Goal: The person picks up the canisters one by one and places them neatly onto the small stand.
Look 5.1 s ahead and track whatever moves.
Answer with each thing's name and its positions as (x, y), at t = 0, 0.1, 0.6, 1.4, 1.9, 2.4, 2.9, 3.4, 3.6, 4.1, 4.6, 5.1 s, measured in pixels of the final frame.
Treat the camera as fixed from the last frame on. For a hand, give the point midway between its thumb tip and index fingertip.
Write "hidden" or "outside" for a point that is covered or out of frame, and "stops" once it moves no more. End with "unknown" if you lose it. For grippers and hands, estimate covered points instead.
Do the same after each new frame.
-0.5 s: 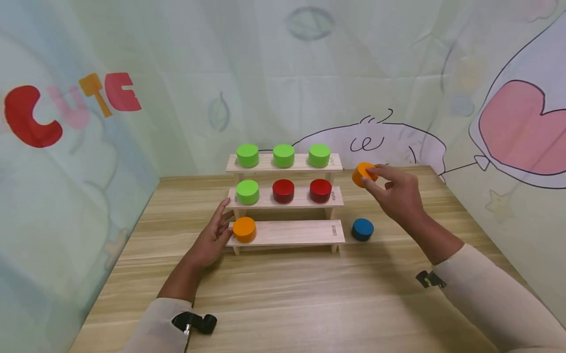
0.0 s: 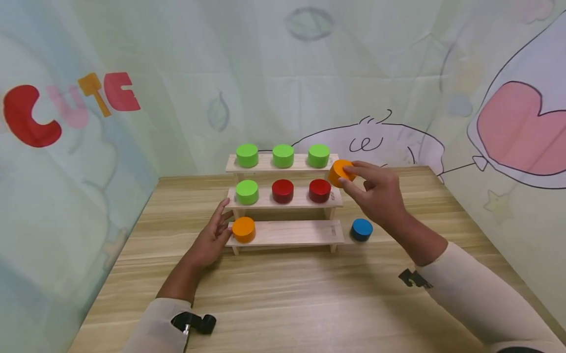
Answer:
orange round canister: (341, 174) (335, 176) (295, 195) (281, 227) stops
right hand: (330, 173) (325, 174) (285, 196) (271, 226) (270, 228) (275, 225) (288, 223) (317, 225) (333, 225) (349, 214) (356, 215) (356, 221)

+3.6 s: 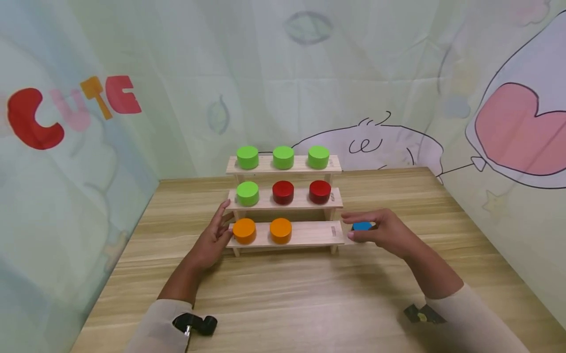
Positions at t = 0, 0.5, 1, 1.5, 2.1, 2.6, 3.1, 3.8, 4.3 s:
blue round canister: (361, 229) (361, 229) (361, 229) (361, 229) (361, 230) (361, 229) (362, 227) (372, 205) (358, 205)
right hand: (333, 226) (349, 215) (356, 216) (356, 222) (353, 228) (352, 227) (354, 225) (364, 204) (351, 205)

